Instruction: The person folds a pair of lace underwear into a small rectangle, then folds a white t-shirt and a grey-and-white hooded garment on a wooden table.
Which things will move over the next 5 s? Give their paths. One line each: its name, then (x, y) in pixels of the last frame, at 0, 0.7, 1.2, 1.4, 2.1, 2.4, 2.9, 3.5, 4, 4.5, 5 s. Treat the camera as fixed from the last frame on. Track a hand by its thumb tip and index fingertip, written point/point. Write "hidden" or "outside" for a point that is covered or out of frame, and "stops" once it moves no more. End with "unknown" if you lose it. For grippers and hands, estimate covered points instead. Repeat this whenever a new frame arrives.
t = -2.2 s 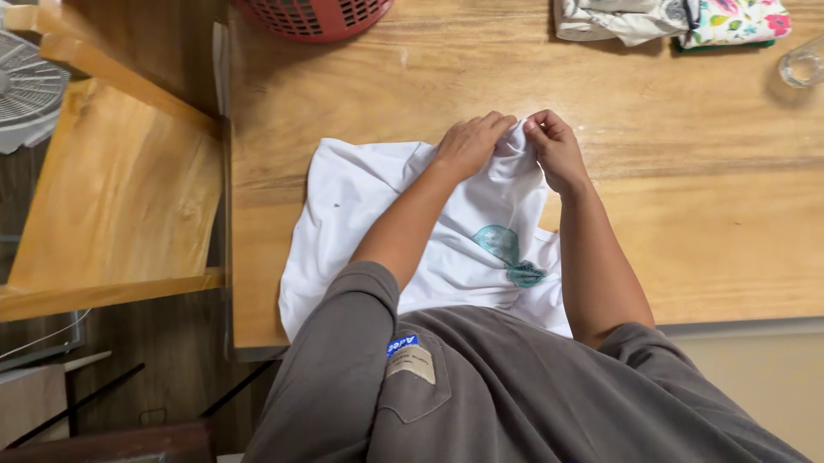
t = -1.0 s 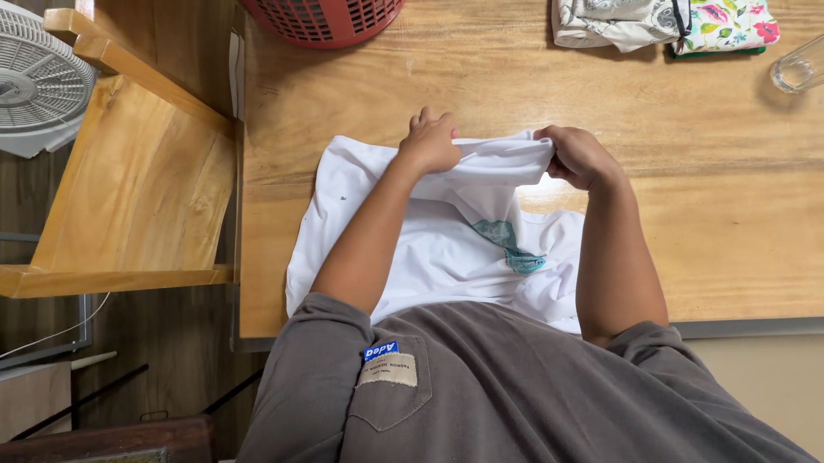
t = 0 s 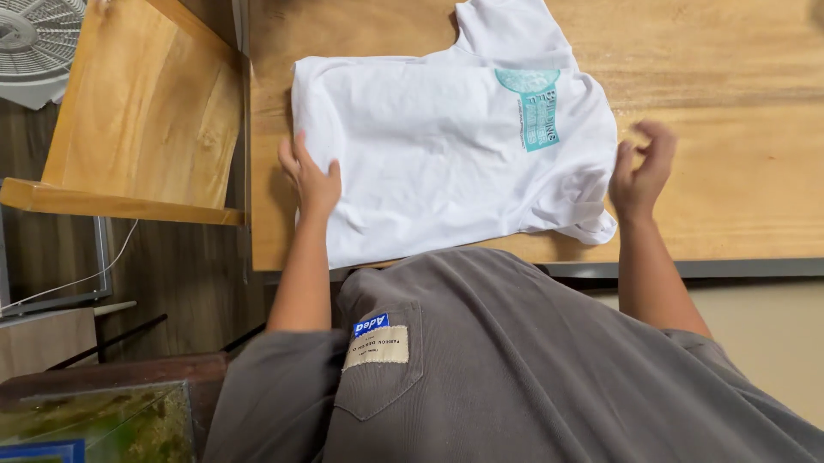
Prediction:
white t-shirt with teal #bff print: (451, 141) (451, 147) (450, 141) (439, 136) (447, 163) outside (457, 115) (443, 149) (454, 112) outside (444, 131)
left hand: (335, 165)/(299, 134) (323, 229)/(308, 232) (538, 204)/(547, 195) (528, 207)/(529, 199) (361, 227)/(353, 221) outside (327, 262)/(313, 241) (300, 215)/(299, 219) (258, 94)/(265, 91) (196, 41)/outside (284, 214)/(287, 196)
right hand: (625, 147)/(637, 131) (620, 181)/(615, 187) (569, 190)/(569, 146) (613, 195)/(611, 158) (604, 185)/(595, 171) outside (656, 240)/(667, 229) (614, 157)/(609, 157) (679, 59)/(674, 51) outside (618, 189)/(619, 171)

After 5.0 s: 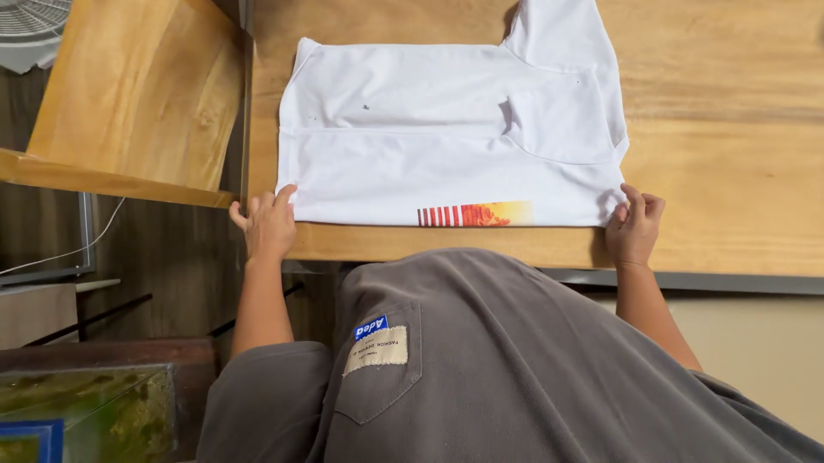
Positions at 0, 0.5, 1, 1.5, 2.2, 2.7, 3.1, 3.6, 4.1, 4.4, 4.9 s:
white t-shirt with teal #bff print: (453, 135) (458, 138) (448, 135) (442, 149) (454, 160) (446, 163) (454, 157) (456, 176) (458, 186) (454, 184) (452, 166)
left hand: (289, 207)/(293, 189) (396, 191)/(388, 156) (484, 143)/(479, 119) (496, 211)/(505, 194) (321, 75)/(326, 69) (268, 60)/(271, 66) (297, 82)/(291, 72) (281, 178)/(292, 171) (275, 196)/(289, 190) (333, 141)/(332, 121) (338, 131)/(321, 107)
right hand: (620, 204)/(622, 188) (530, 198)/(562, 165) (589, 116)/(601, 100) (611, 199)/(606, 196) (559, 66)/(599, 42) (561, 58)/(602, 37) (587, 50)/(595, 47) (609, 204)/(613, 206) (605, 243)/(592, 237) (638, 141)/(645, 141) (638, 139)/(645, 116)

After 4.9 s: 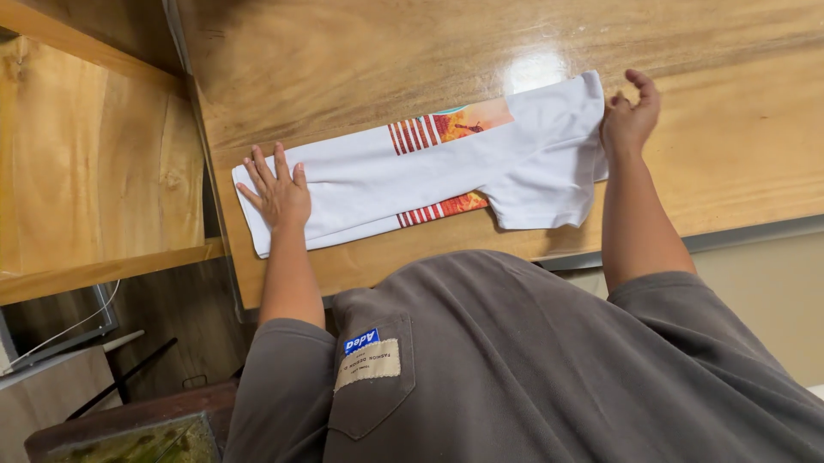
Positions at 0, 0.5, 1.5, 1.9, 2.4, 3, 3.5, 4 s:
white t-shirt with teal #bff print: (425, 174) (415, 167) (416, 168) (420, 169) (430, 171) (499, 155) stops
left hand: (299, 166)/(277, 145) (499, 212)/(509, 206) (493, 151)/(485, 109) (464, 179)/(445, 130) (293, 215)/(252, 222) (466, 171)/(454, 133) (464, 178)/(455, 139) (457, 162)/(445, 128)
right hand: (618, 99)/(621, 73) (586, 200)/(574, 189) (576, 143)/(566, 120) (485, 163)/(504, 123) (494, 160)/(513, 122) (545, 166)/(536, 137) (583, 126)/(608, 99) (531, 135)/(551, 97)

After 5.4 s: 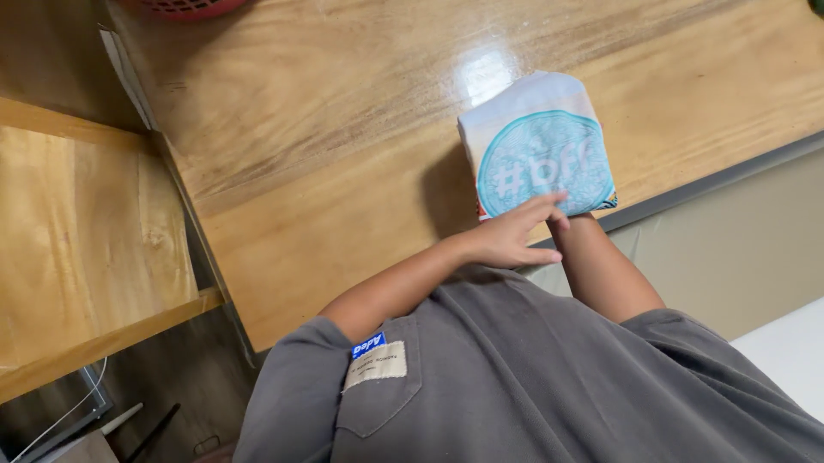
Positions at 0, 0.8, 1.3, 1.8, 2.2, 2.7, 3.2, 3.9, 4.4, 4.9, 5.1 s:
white t-shirt with teal #bff print: (538, 152) (526, 172) outside outside outside outside outside outside outside outside outside
left hand: (550, 247)/(556, 225) (448, 118)/(473, 101) outside outside outside outside (642, 53)/(632, 62) outside outside (638, 34)/(619, 49) (631, 41)/(614, 42)
right hand: (559, 130)/(523, 123) (664, 216)/(583, 172) outside outside outside outside (730, 32)/(724, 37) outside outside/(718, 10) (748, 1)/(740, 18) outside

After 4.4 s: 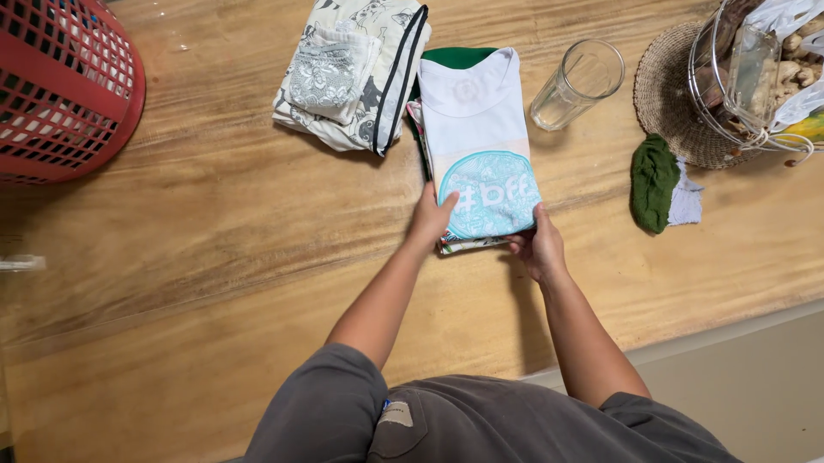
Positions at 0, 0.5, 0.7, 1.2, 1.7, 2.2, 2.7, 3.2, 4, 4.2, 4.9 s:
white t-shirt with teal #bff print: (478, 148) (483, 149) (478, 157) (497, 160) stops
grey-and-white knit garment: hidden hidden hidden hidden outside outside outside (185, 238) (231, 249) (206, 275) (264, 279)
left hand: (457, 193)/(448, 186) (456, 226)/(446, 233) (452, 230)/(442, 227) (266, 181)/(249, 148) outside (2, 57)/outside (18, 56)/(20, 39) (155, 136)/(176, 124) (219, 298)/(192, 293) (229, 319)/(219, 307) (276, 283)/(260, 286)
right hand: (538, 208)/(519, 214) (539, 212)/(539, 220) (520, 216)/(539, 202) (281, 177)/(255, 157) outside outside outside (133, 95)/(43, 74) (334, 281)/(336, 253) (309, 296)/(315, 271) (314, 297)/(317, 276)

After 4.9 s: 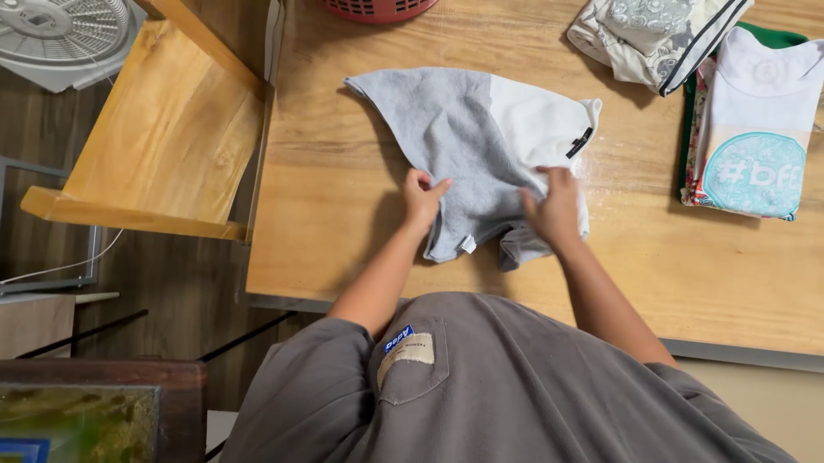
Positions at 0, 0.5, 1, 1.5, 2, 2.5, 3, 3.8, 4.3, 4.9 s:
grey-and-white knit garment: (489, 154) (495, 145) (497, 149) (497, 145) (501, 159) (502, 189) (568, 184) (514, 161) (518, 91) (481, 171)
left hand: (450, 179)/(430, 177) (440, 175)/(437, 173) (424, 158)/(426, 160) (461, 160)/(461, 163) (388, 146)/(399, 139) (440, 209)/(444, 157) (499, 114)/(568, 109) (484, 169)/(489, 147) (301, 71)/(291, 65) (395, 234)/(380, 244)
right hand: (517, 194)/(530, 173) (446, 180)/(457, 172) (495, 149)/(486, 156) (474, 177)/(482, 173) (604, 142)/(580, 137) (596, 189)/(591, 182) (505, 213)/(547, 183) (616, 158)/(641, 132) (667, 124)/(694, 88) (520, 250)/(520, 246)

